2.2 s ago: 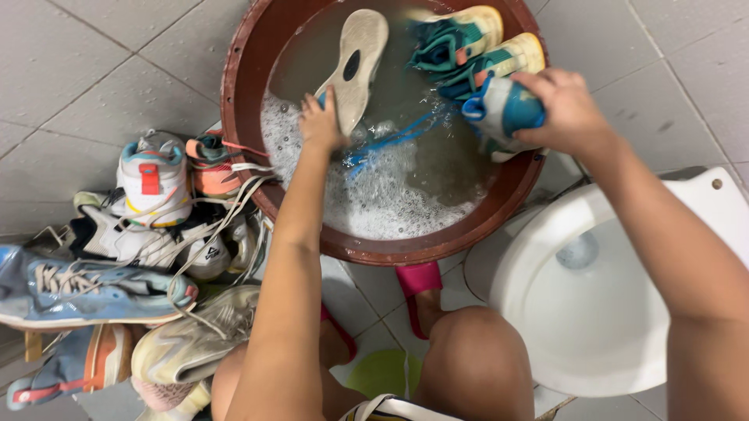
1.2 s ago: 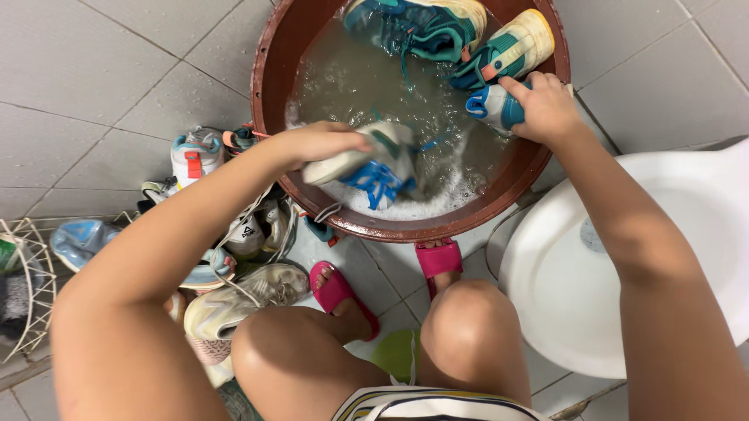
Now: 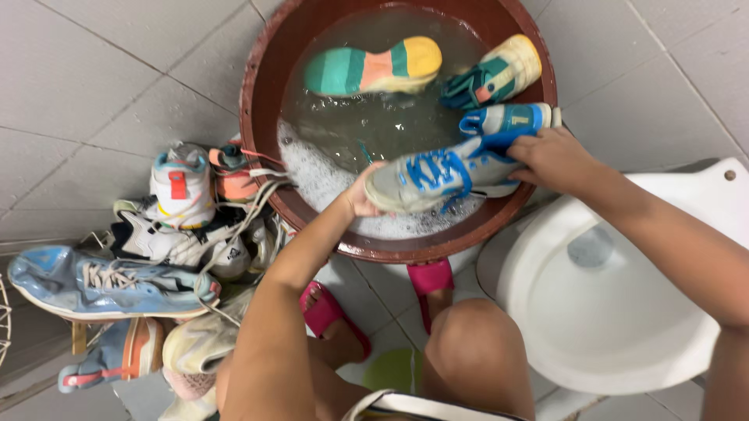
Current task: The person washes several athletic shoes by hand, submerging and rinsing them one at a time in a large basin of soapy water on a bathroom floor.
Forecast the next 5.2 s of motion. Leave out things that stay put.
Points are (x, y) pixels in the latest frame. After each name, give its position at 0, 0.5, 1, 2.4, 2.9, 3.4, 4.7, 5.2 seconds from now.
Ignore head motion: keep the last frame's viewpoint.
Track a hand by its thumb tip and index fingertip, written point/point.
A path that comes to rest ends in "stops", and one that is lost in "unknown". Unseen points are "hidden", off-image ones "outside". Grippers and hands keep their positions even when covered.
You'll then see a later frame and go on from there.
blue and grey sneaker: (442, 175) (493, 168) (505, 165) (484, 174) stops
teal and cream sneaker: (372, 68) (370, 73) (382, 65) (475, 22) (465, 29) (455, 35) (462, 48) (462, 48)
teal and cream sneaker: (494, 74) (494, 74) (494, 74) (473, 73) (506, 49) (481, 77) hidden (455, 107)
light blue and orange sneaker: (111, 287) (111, 287) (111, 287) (111, 287) (111, 287) (111, 287) (111, 287) (98, 302)
left hand: (385, 161)/(414, 180) (390, 92)/(390, 45) (383, 96)/(370, 55) (464, 105)/(454, 94) (476, 34)/(484, 50) (473, 61)/(480, 69) (270, 213)/(267, 194) (222, 283)/(218, 273)
right hand: (513, 177)/(509, 157) (536, 167)/(537, 162) (478, 165)/(478, 156) outside/(534, 1) unknown

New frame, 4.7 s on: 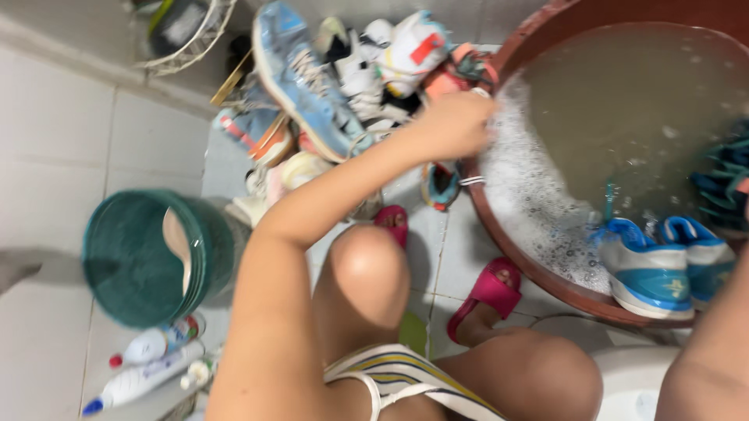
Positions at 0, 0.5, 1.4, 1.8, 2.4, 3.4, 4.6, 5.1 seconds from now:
light blue and orange sneaker: (307, 84) (319, 79) (388, 61) (597, 197) (596, 263) (577, 245) (598, 263) (603, 263)
left hand: (482, 135)/(495, 118) (362, 148)/(366, 138) (383, 62)/(391, 41) (619, 208)/(620, 181) (637, 259)/(632, 257) (527, 209)/(529, 191) (608, 245)/(627, 231) (333, 102)/(314, 80)

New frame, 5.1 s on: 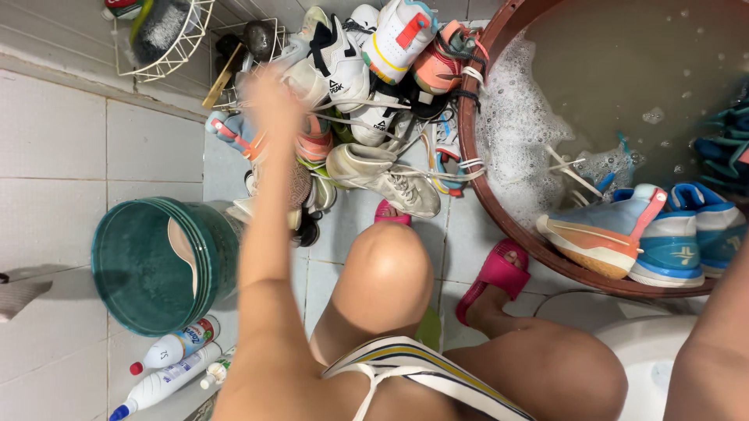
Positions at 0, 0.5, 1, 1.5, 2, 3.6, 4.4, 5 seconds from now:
light blue and orange sneaker: (236, 131) (237, 133) (454, 148) (531, 182) (550, 201) (556, 178) (592, 147) (546, 173)
left hand: (311, 93)/(289, 72) (198, 113)/(185, 111) (401, 81)/(409, 46) (588, 158)/(583, 153) (606, 183)/(596, 171) (519, 184)/(522, 175) (568, 189)/(591, 125) (553, 227)/(530, 164)

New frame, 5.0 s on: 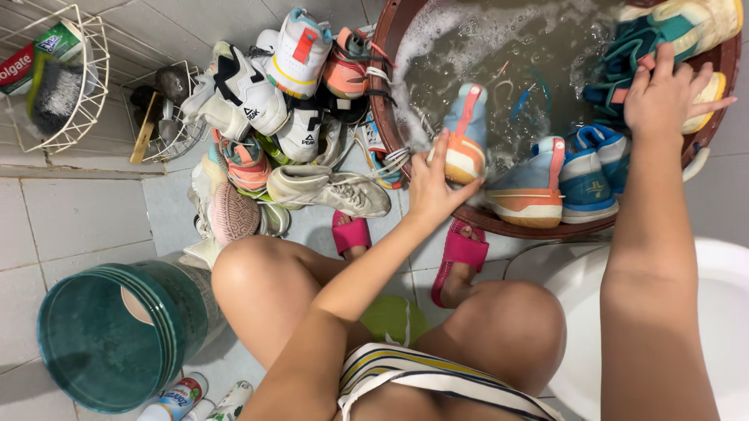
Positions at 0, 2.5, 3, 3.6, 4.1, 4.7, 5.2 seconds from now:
light blue and orange sneaker: (463, 138) (505, 154) stops
coral pink sneaker: (245, 163) (227, 162) (244, 163) (129, 175) (415, 124) (453, 145) (458, 143)
left hand: (479, 185)/(442, 132) (272, 158)/(266, 156) (265, 170)/(243, 147) (65, 165)/(43, 131) (403, 141)/(411, 128) (470, 142)/(478, 133) (475, 147)/(472, 137)

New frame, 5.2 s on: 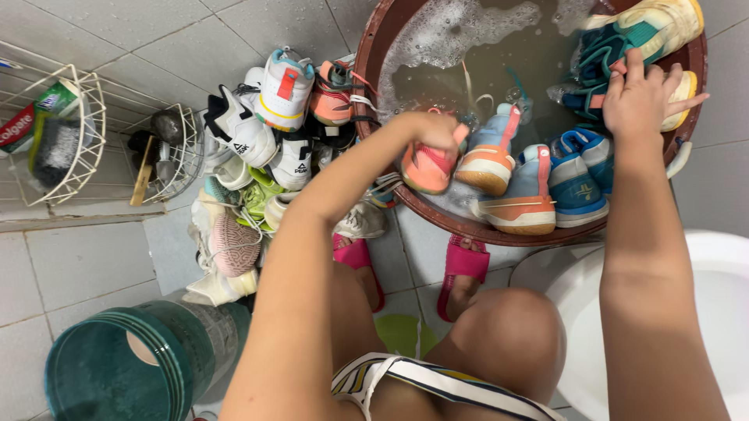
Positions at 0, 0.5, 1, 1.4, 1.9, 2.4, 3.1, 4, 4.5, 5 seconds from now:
coral pink sneaker: (431, 157) (447, 140) (435, 170) stops
coral pink sneaker: (332, 94) (332, 94) (332, 94) (332, 90) (326, 112) (334, 103) (398, 96) (400, 108) (404, 120) (475, 62)
left hand: (450, 158)/(447, 149) (476, 116)/(476, 114) (456, 160)/(454, 158) (363, 87)/(358, 78) (336, 112)/(329, 88) (349, 100)/(349, 65) (420, 138)/(430, 132) (451, 143)/(457, 130) (441, 151)/(452, 129) (245, 124)/(211, 114)
right hand: (618, 78)/(625, 55) (618, 77)/(625, 52) (613, 81)/(624, 56) (620, 78)/(632, 56) (623, 80)/(634, 57) (634, 74)/(644, 49) (627, 77)/(639, 52) (623, 78)/(635, 55) (625, 83)/(637, 62) (627, 86)/(635, 68)

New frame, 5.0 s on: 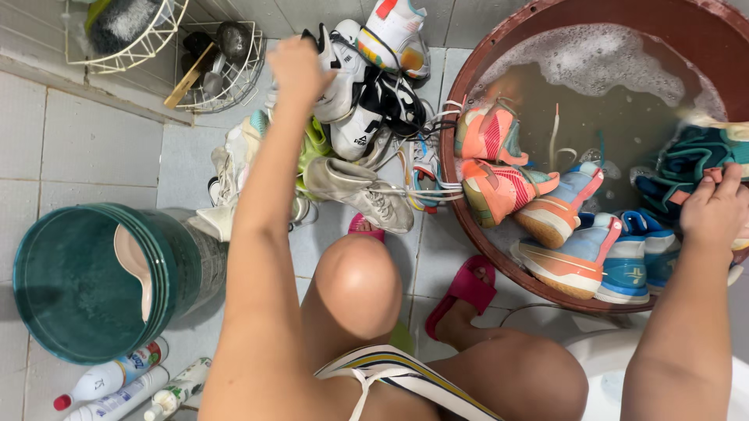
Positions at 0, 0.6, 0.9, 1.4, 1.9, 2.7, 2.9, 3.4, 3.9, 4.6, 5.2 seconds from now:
white and black Peak sneaker: (332, 77) (323, 98) (393, 93) (738, 68) (710, 66) (666, 100) stops
white and black Peak sneaker: (365, 120) (365, 120) (365, 120) (365, 120) (365, 120) (365, 120) (365, 120) (340, 103) (348, 109) (342, 107) (343, 95)
left hand: (333, 74)/(306, 51) (317, 88)/(303, 59) (380, 59)/(363, 24) (723, 17)/(728, 35) (699, 61)/(698, 71) (665, 128)/(653, 115) (529, 105)/(524, 95) (368, 141)/(369, 129) (393, 119)/(391, 117) (390, 144)/(391, 142) (357, 144)/(358, 119)
right hand: (708, 185)/(722, 172) (719, 174)/(739, 159) (728, 177)/outside (723, 182)/(739, 167) (722, 187)/(741, 169) (714, 188)/(740, 171) (704, 186)/(725, 172) (692, 195)/(708, 180) (709, 192)/(726, 181) (689, 180)/(706, 166) (695, 176)/(715, 161)

